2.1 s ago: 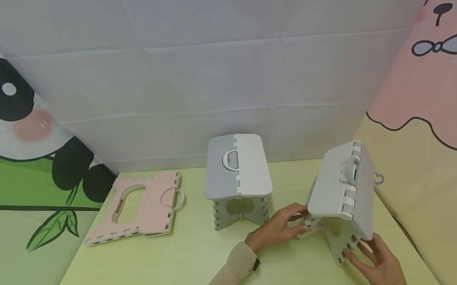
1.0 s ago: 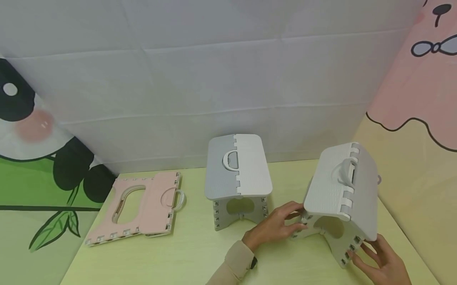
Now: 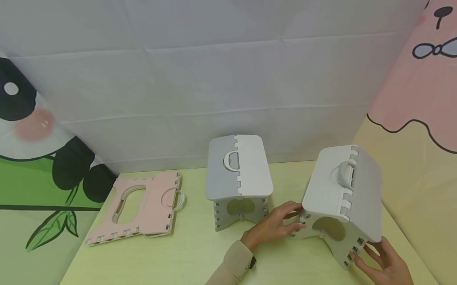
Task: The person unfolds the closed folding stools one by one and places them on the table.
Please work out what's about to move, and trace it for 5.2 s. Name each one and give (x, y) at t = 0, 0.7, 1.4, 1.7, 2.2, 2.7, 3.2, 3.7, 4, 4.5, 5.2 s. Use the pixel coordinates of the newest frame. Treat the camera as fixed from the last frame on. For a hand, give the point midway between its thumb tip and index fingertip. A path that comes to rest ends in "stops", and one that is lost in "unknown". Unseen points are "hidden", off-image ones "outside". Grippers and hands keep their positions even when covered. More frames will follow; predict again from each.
left hand: (299, 218) (300, 217) (298, 210) (298, 207) (301, 203) (305, 201) (309, 200) (314, 201) (317, 203) (322, 210) (322, 212)
right hand: (349, 243) (348, 242) (352, 240) (355, 239) (363, 237) (370, 232) (370, 228) (368, 224) (361, 223) (353, 227) (355, 229)

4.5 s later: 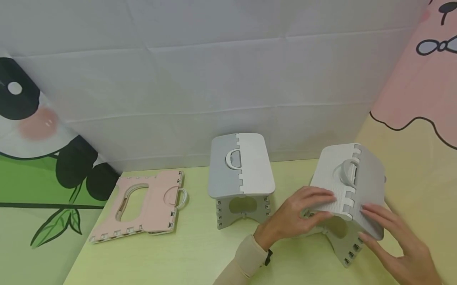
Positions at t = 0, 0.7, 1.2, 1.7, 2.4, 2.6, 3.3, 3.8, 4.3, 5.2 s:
left hand: (325, 208) (324, 210) (324, 209) (324, 209) (323, 208) (323, 208) (325, 208) (325, 208) (325, 208) (311, 209)
right hand: (356, 225) (357, 227) (359, 229) (358, 227) (357, 226) (357, 226) (355, 224) (355, 223) (353, 223) (344, 225)

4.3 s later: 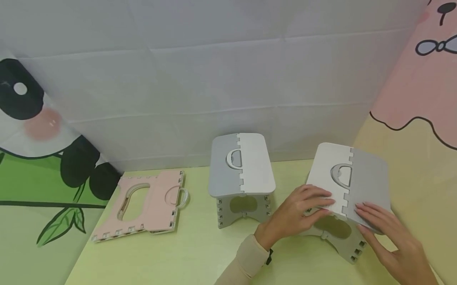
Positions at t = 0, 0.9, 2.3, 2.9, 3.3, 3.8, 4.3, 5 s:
left hand: (324, 207) (310, 208) (285, 221) (269, 226) (261, 226) (253, 226) (243, 227) (229, 227)
right hand: (352, 221) (343, 224) (299, 231) (287, 231) (280, 230) (276, 231) (268, 230) (251, 233)

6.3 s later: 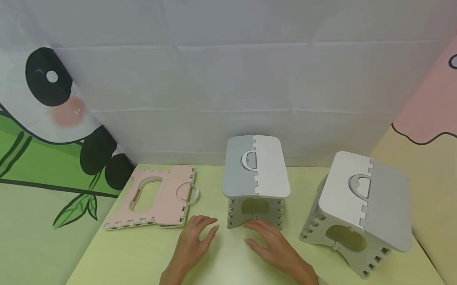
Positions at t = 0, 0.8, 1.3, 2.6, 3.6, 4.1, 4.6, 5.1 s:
left hand: (212, 224) (191, 224) (180, 224) (158, 220) (151, 215) (151, 212) (151, 208) (152, 205)
right hand: (237, 233) (223, 233) (215, 234) (195, 232) (187, 224) (185, 218) (186, 209) (187, 202)

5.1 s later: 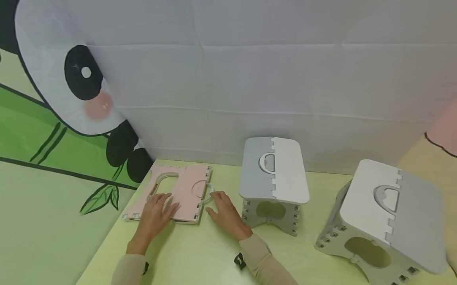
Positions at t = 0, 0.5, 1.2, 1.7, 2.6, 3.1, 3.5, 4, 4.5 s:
left hand: (168, 200) (171, 198) (169, 198) (168, 199) (164, 208) (163, 210) stops
right hand: (202, 200) (205, 196) (206, 192) stops

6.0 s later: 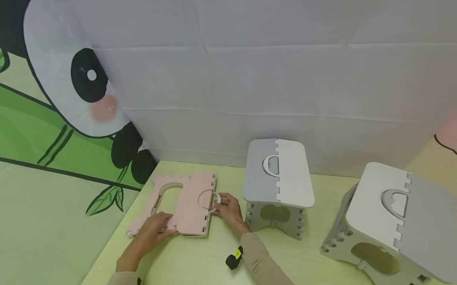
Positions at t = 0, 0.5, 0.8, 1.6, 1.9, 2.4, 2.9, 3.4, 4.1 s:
pink folding stool: (181, 203) (181, 206) (180, 207) (180, 211) stops
left hand: (170, 223) (171, 226) (171, 228) (172, 233) (173, 235) stops

